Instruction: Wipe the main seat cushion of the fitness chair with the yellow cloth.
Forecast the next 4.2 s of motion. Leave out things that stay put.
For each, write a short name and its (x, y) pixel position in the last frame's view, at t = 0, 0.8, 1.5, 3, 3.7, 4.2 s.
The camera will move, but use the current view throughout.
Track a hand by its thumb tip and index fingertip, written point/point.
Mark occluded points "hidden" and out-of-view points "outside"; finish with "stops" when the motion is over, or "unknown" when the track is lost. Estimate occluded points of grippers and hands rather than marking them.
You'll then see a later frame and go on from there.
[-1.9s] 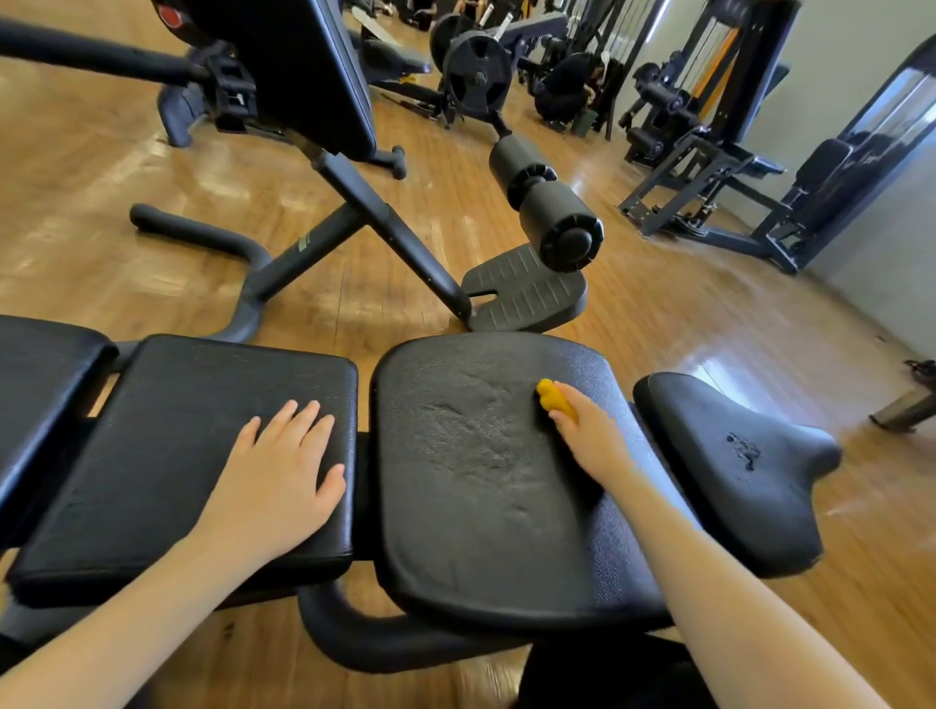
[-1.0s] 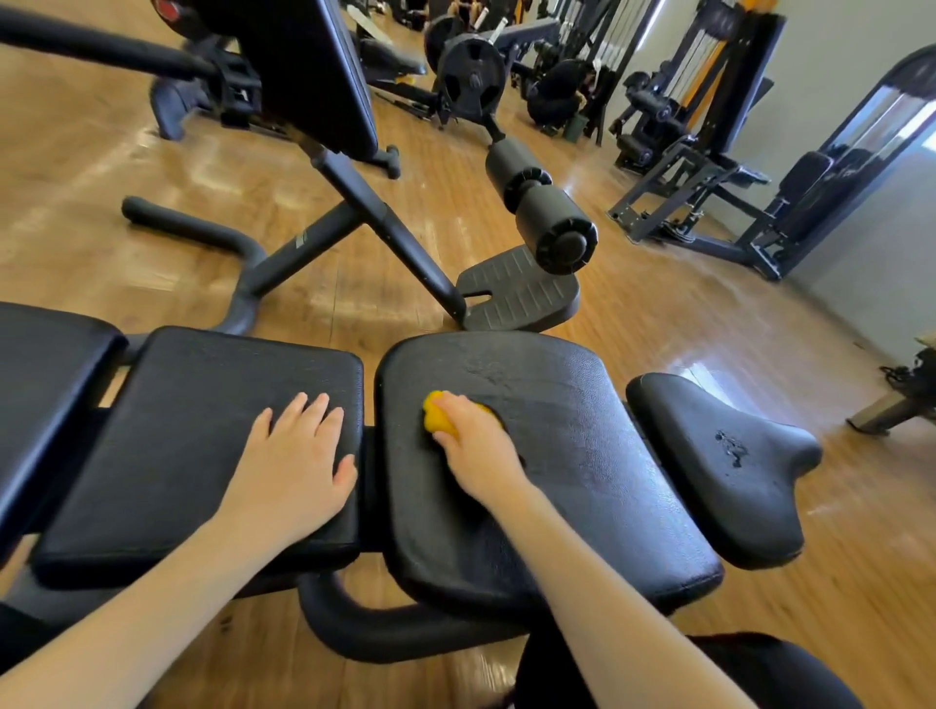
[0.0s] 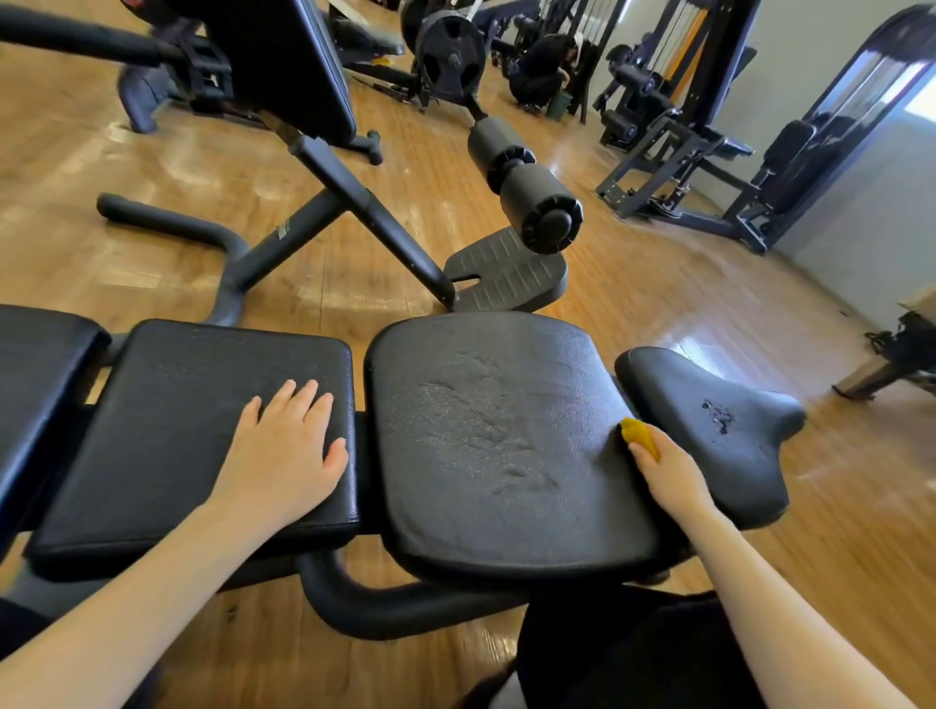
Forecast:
yellow cloth: (638, 436) (405, 474) (647, 466) (454, 544) (544, 547) (515, 555)
right hand: (627, 446)/(624, 427) (407, 490)/(386, 444) (638, 474)/(638, 452) (442, 568)/(440, 519) (533, 566)/(527, 522) (508, 602)/(504, 521)

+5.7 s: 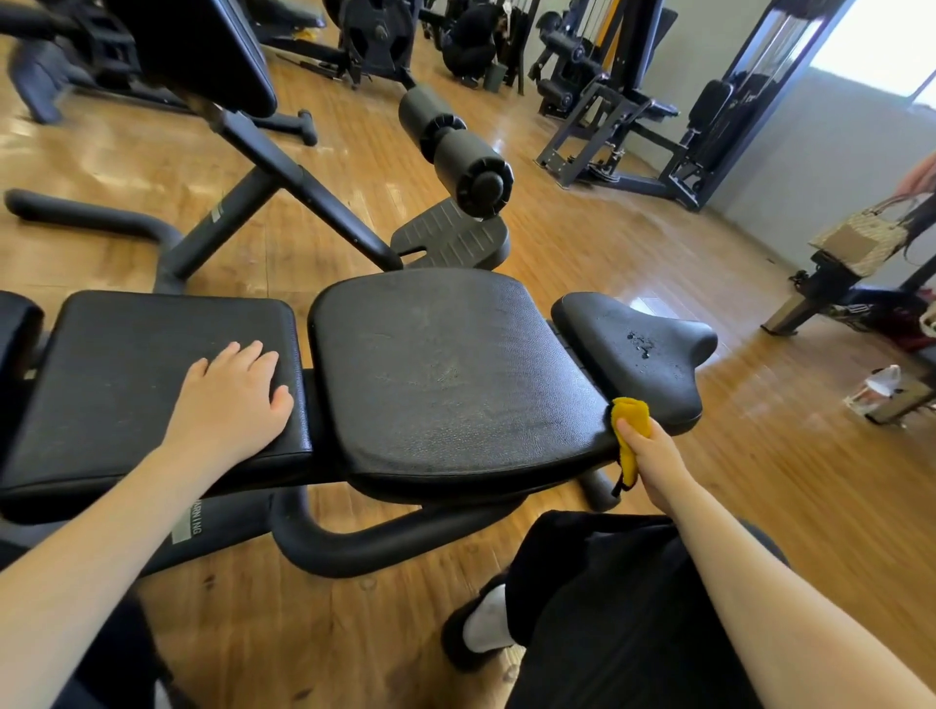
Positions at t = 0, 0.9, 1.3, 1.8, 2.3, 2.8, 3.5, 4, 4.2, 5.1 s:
yellow cloth: (629, 428) (572, 319) (528, 291) (576, 370) (621, 412) (534, 437) (481, 469) (360, 456) (360, 450) (326, 384)
left hand: (279, 387)/(268, 353) (302, 398)/(280, 354) (300, 404)/(277, 365) (296, 398)/(275, 353) (308, 383)/(287, 342) (308, 380)/(289, 338) (304, 382)/(290, 342) (311, 383)/(300, 343) (297, 372)/(270, 327) (286, 378)/(258, 328)
right hand: (617, 423)/(614, 415) (567, 304)/(561, 320) (515, 284)/(519, 293) (561, 371)/(567, 375) (607, 405)/(606, 411) (517, 438)/(528, 420) (477, 492)/(466, 440) (350, 479)/(327, 418) (348, 490)/(327, 456) (303, 390)/(297, 385)

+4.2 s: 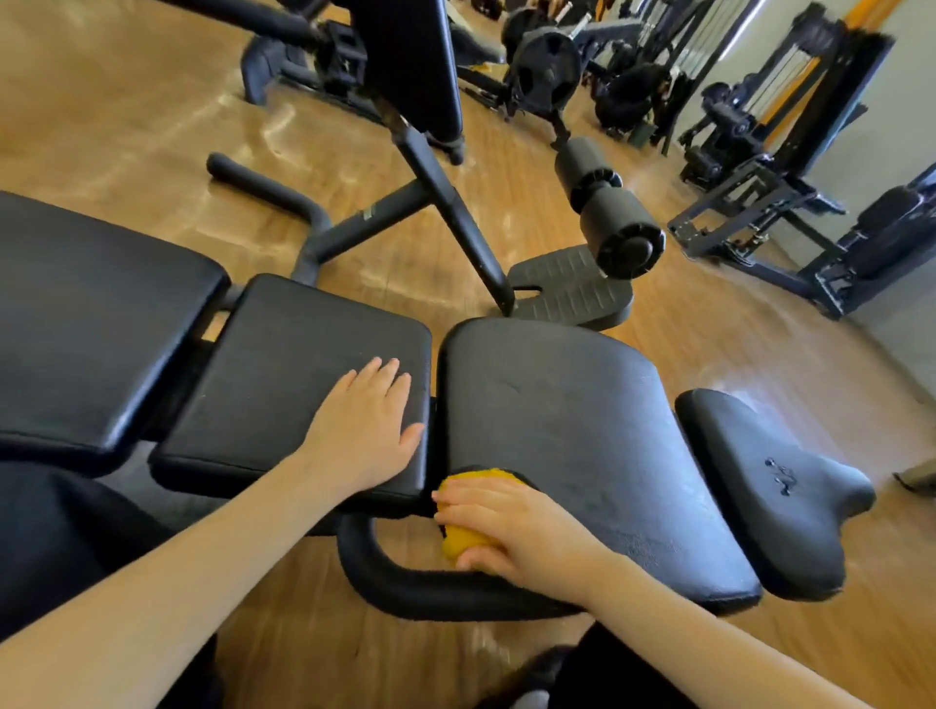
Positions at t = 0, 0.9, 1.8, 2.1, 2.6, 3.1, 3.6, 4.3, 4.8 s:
yellow cloth: (468, 516) (446, 429) (493, 325) (453, 322) (581, 341) (530, 325) (637, 363) (688, 484) (717, 537)
left hand: (425, 411)/(410, 357) (413, 414)/(400, 355) (399, 419)/(388, 375) (396, 414)/(384, 379) (403, 410)/(386, 383) (429, 416)/(404, 375) (433, 415)/(406, 373) (437, 404)/(416, 356) (470, 418)/(442, 373)
right hand: (449, 558)/(432, 510) (426, 431)/(415, 419) (478, 321)/(485, 307) (447, 313)/(453, 313) (570, 330)/(578, 331) (519, 319)/(526, 320) (629, 346)/(634, 354) (679, 473)/(686, 481) (710, 526)/(714, 529)

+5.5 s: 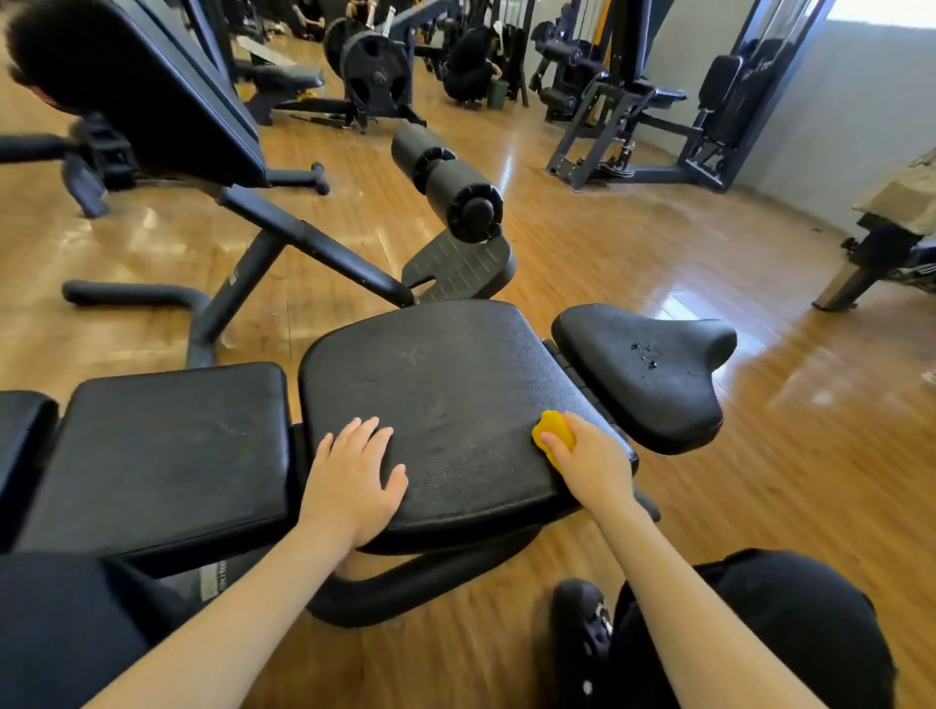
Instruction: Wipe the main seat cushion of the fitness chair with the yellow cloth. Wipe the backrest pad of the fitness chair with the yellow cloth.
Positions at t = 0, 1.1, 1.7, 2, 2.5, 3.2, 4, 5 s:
yellow cloth: (553, 433) (554, 415) (553, 431) (654, 384) (681, 399) (661, 377) (625, 382) (673, 335)
left hand: (403, 457)/(390, 417) (505, 403)/(496, 376) (505, 409)/(499, 375) (576, 380)/(572, 349) (589, 385)/(578, 360) (591, 384)/(578, 362) (592, 380)/(571, 368) (590, 379)/(573, 360)
right hand: (545, 429)/(557, 415) (537, 418)/(551, 393) (542, 434)/(556, 407) (648, 380)/(645, 373) (672, 403)/(688, 381) (652, 383)/(668, 362) (621, 397)/(625, 366) (667, 338)/(679, 324)

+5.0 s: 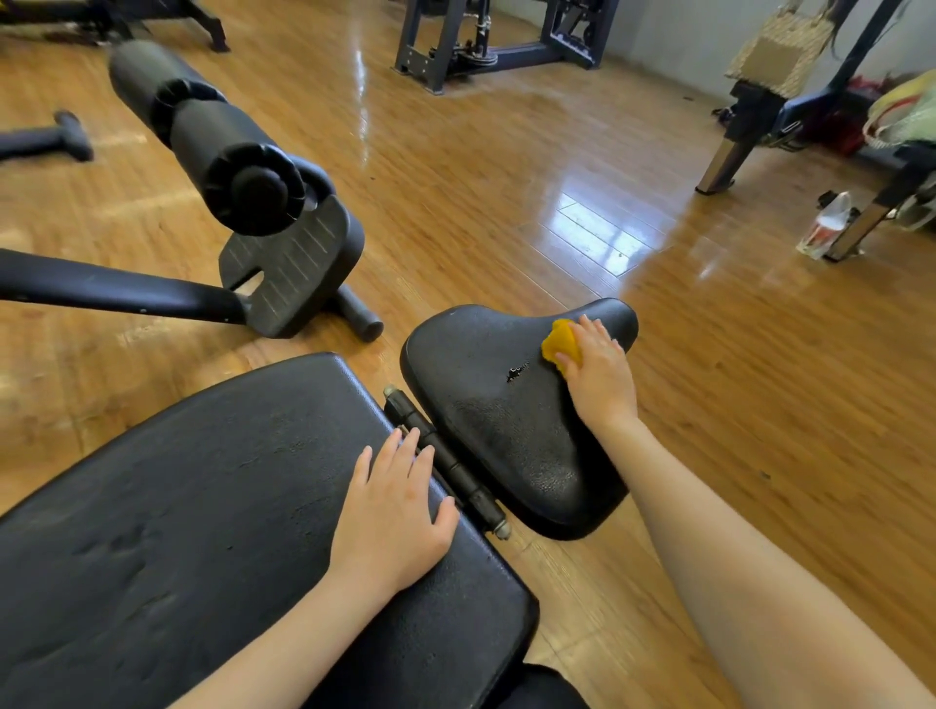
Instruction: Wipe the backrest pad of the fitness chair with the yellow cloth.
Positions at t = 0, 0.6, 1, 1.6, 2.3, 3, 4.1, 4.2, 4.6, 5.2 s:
yellow cloth: (563, 342) (531, 401) (505, 402) (487, 406) (481, 379) (438, 381) (427, 376) (425, 376) (486, 307) (516, 329)
left hand: (451, 492)/(430, 436) (457, 488)/(436, 436) (450, 487)/(429, 432) (359, 437)/(326, 381) (358, 432)/(325, 374) (362, 437)/(328, 378) (350, 437)/(325, 374) (353, 439)/(327, 376) (350, 439)/(325, 374) (348, 443)/(320, 379)
right hand: (557, 351)/(569, 322) (533, 416)/(538, 374) (503, 414)/(516, 370) (495, 414)/(485, 372) (484, 388)/(477, 351) (440, 388)/(426, 357) (431, 385)/(411, 357) (429, 381)/(410, 355) (489, 311)/(486, 300) (517, 339)/(516, 314)

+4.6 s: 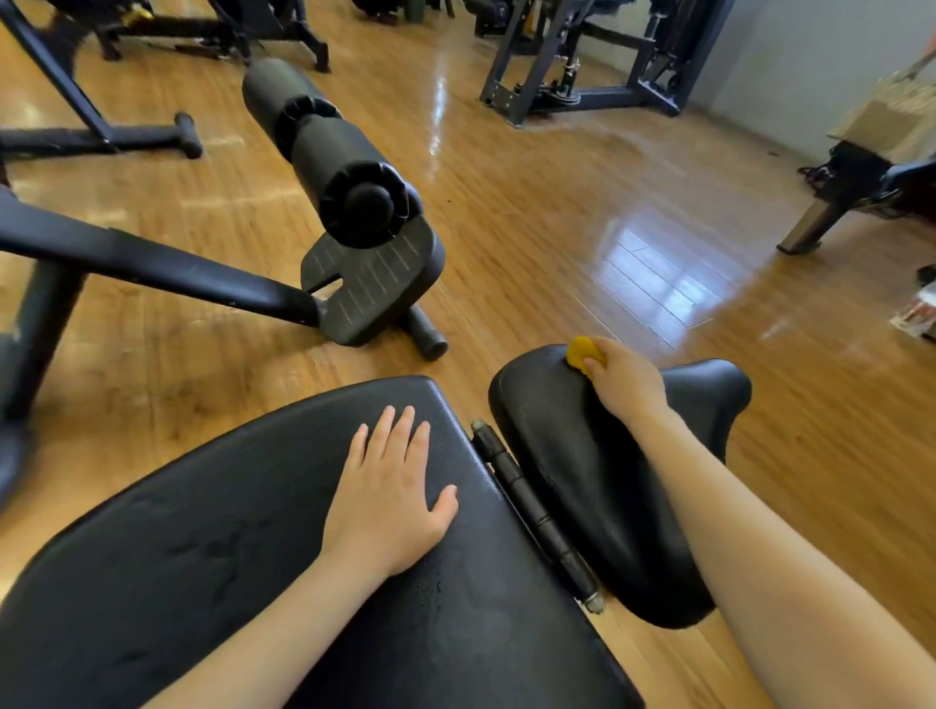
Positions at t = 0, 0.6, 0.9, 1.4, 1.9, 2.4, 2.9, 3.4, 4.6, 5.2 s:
yellow cloth: (585, 354) (618, 381) (576, 424) (617, 393) (713, 355) (690, 370) (582, 371) (652, 374) (780, 424) (733, 482)
left hand: (454, 482)/(426, 405) (451, 485)/(420, 409) (454, 486)/(423, 409) (455, 487)/(424, 409) (456, 484)/(425, 409) (458, 484)/(427, 409) (457, 483)/(426, 408) (455, 485)/(425, 409) (660, 468)/(635, 415) (652, 472)/(632, 421)
right hand: (589, 359)/(585, 345) (619, 392)/(618, 366) (580, 444)/(568, 403) (621, 415)/(611, 387) (715, 367)/(712, 347) (690, 387)/(683, 359) (583, 389)/(578, 352) (651, 391)/(653, 372) (786, 423)/(792, 403) (726, 492)/(732, 453)

